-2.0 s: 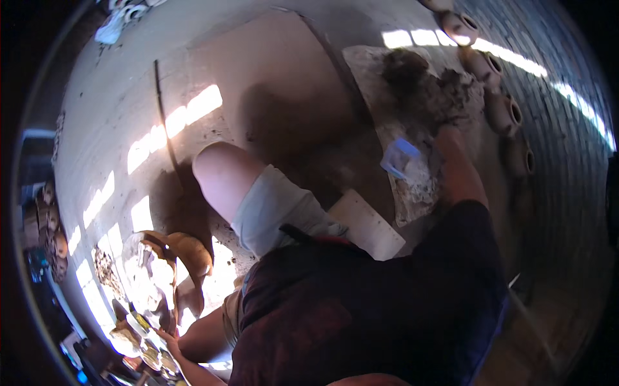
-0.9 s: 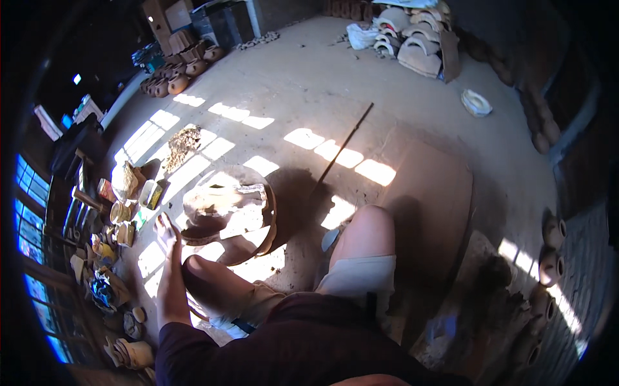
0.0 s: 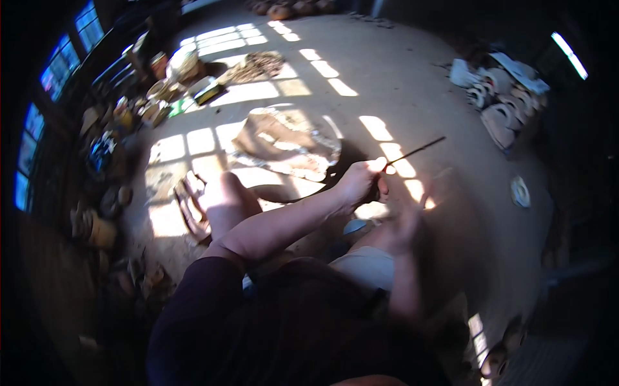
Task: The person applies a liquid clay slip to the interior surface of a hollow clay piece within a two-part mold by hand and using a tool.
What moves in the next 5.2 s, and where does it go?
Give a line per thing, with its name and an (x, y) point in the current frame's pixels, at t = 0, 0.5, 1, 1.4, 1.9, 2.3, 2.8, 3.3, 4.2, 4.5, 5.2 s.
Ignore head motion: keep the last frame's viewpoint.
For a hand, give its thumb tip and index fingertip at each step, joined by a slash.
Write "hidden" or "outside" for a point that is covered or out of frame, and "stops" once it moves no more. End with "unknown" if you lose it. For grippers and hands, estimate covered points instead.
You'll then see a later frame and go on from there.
small lump of clay: (379, 183) (360, 177) (301, 168) (302, 160) (280, 156) (253, 152) (240, 159) (232, 149) (230, 142) stops
left hand: (382, 161)/(394, 172) (352, 154)/(366, 147) (282, 131)/(304, 117) (269, 153)/(290, 129) (265, 151)/(269, 132) (242, 144)/(248, 136) (248, 151)/(253, 160) (233, 147)/(236, 146) (236, 136)/(234, 138) stops
right hand: (423, 202)/(418, 174) (404, 192)/(377, 170) (322, 160)/(315, 132) (322, 140)/(310, 133) (284, 144)/(278, 132) (262, 150)/(265, 146) (261, 164)/(265, 166) (245, 138)/(246, 137) (248, 145)/(253, 142) (246, 147)/(253, 150) (252, 155)/(259, 160)

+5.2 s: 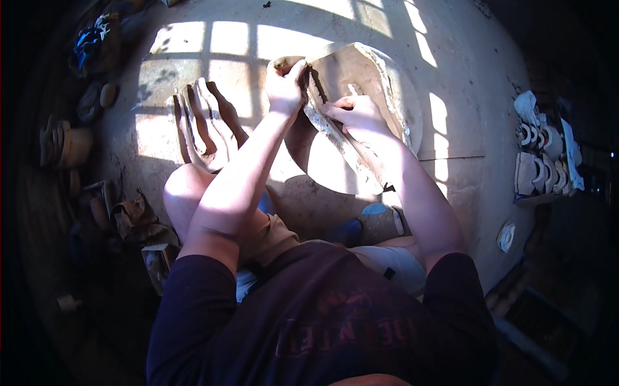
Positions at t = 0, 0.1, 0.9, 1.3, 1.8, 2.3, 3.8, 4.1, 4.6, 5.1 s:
hollow clay piece with wavy walls: (360, 104) (361, 106) (362, 111) (365, 112) (363, 111) (367, 113) (361, 112) (366, 115) (364, 119) (366, 120)
small lump of clay: (286, 66) (289, 65) (287, 64) (288, 63) (288, 60) (290, 55) (305, 53) (307, 55) (298, 62) (298, 63)
left hand: (301, 62)/(293, 58) (305, 62)/(297, 57) (303, 61)/(296, 57) (304, 59)/(295, 55) (306, 58)/(297, 54) (308, 54)/(302, 51) (324, 59)/(308, 48) (325, 60)/(307, 50) (317, 65)/(299, 57) (315, 66)/(298, 58)
right hand: (325, 113)/(328, 119) (330, 117)/(334, 118) (343, 138)/(346, 132) (348, 147)/(348, 144) (357, 154)/(353, 149) (366, 161)/(361, 151) (346, 138)/(351, 144) (350, 147)/(356, 153) (354, 159)/(355, 153) (358, 174)/(363, 171)

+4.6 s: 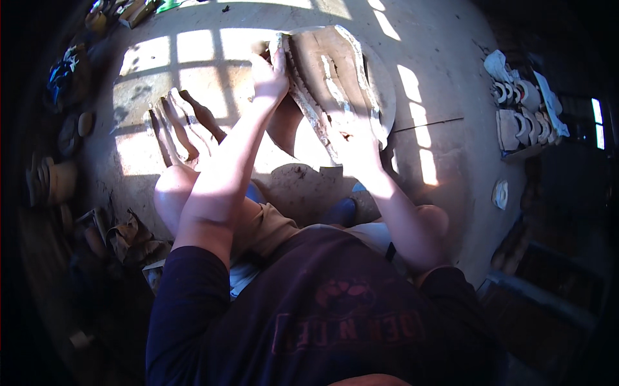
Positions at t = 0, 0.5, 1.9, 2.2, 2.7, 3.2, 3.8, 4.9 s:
hollow clay piece with wavy walls: (335, 90) (337, 91) (340, 92) (339, 92) (338, 86) (339, 76) (335, 84) (321, 78)
small lump of clay: (263, 49) (263, 51) (245, 53) (248, 55) (250, 80) (250, 65) (276, 75) (256, 76)
left hand: (282, 49)/(263, 46) (280, 50)/(262, 47) (261, 49)/(249, 48) (259, 57)/(253, 50) (260, 81)/(255, 75) (259, 62)/(259, 65) (292, 68)/(296, 82) (274, 83)/(266, 73)
right hand: (333, 129)/(332, 124) (340, 144)/(344, 141) (367, 169)/(364, 163) (367, 152)/(363, 146) (341, 125)/(332, 125) (292, 70)/(298, 69) (295, 82)/(295, 73) (306, 104)/(295, 89)

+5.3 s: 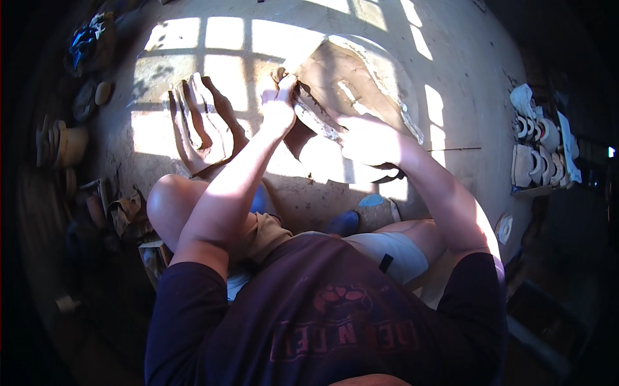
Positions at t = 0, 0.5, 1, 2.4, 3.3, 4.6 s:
small lump of clay: (280, 76) (276, 67) (356, 95) (283, 68) (286, 65) (286, 60)
left hand: (291, 84)/(286, 76) (293, 75)/(287, 64) (354, 90)/(353, 97) (293, 78)/(295, 63) (298, 74)/(302, 61) (297, 67)/(302, 55)
right hand: (343, 130)/(335, 124) (363, 174)/(348, 143) (376, 113)/(367, 105) (306, 66)/(308, 65) (316, 85)/(320, 92) (341, 120)/(343, 123)

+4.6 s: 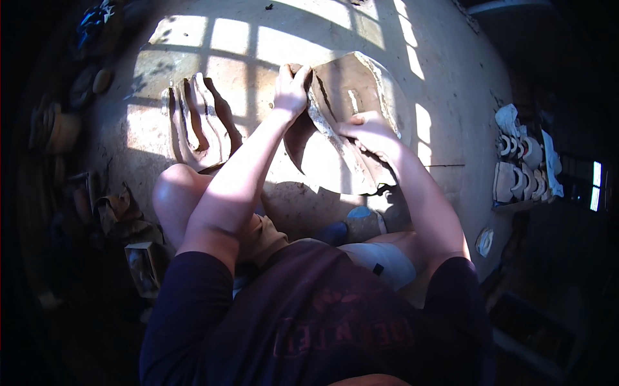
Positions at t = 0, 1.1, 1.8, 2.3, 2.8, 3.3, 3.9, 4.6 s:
hollow clay piece with wavy walls: (355, 114) (357, 119) (356, 122) (344, 120) (359, 119) (364, 122) (363, 126) (381, 133)
round turntable: (345, 125) (345, 125) (343, 128) (339, 126) (348, 123) (350, 126) (347, 127) (366, 135)
small lump of clay: (294, 69) (294, 66) (289, 62) (283, 62) (274, 72) (276, 102) (303, 140) (339, 193)
left hand: (304, 77)/(310, 66) (304, 65)/(300, 66) (300, 59)/(301, 60) (286, 63)/(294, 58) (281, 70)/(282, 72) (285, 100)/(283, 103) (295, 146)/(295, 142) (343, 193)/(344, 198)
right hand: (343, 132)/(344, 135) (356, 164)/(357, 165) (360, 186)/(363, 184) (375, 200)/(371, 198) (357, 192)/(355, 180) (358, 157)/(351, 164) (329, 165)/(329, 170) (350, 205)/(351, 194)

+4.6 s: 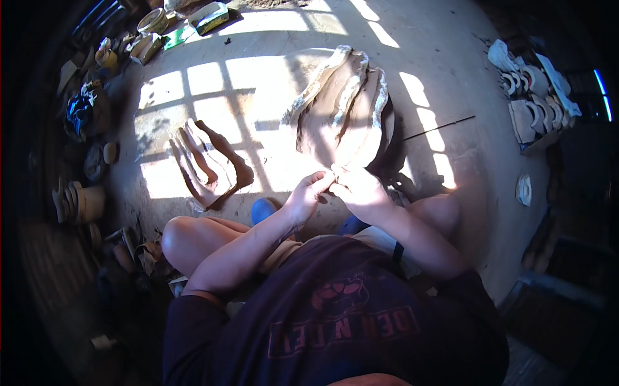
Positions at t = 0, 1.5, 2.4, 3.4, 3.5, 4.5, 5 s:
hollow clay piece with wavy walls: (340, 108) (340, 106) (340, 104) (342, 109) (342, 109) (368, 106) (368, 106)
small lump of clay: (327, 178) hidden hidden hidden hidden (340, 147) (284, 115)
left hand: (332, 177)/(337, 182) (302, 138)/(296, 118) (303, 138)/(296, 118) (303, 118)/(296, 115) (302, 116)/(296, 121) (339, 121)/(342, 133) (279, 115)/(283, 114)
right hand: (337, 185)/(335, 174) (355, 91)/(362, 94) (361, 67)/(359, 68) (366, 125)/(365, 128) (388, 117)/(388, 124) (345, 159)/(362, 117) (375, 193)/(373, 187)

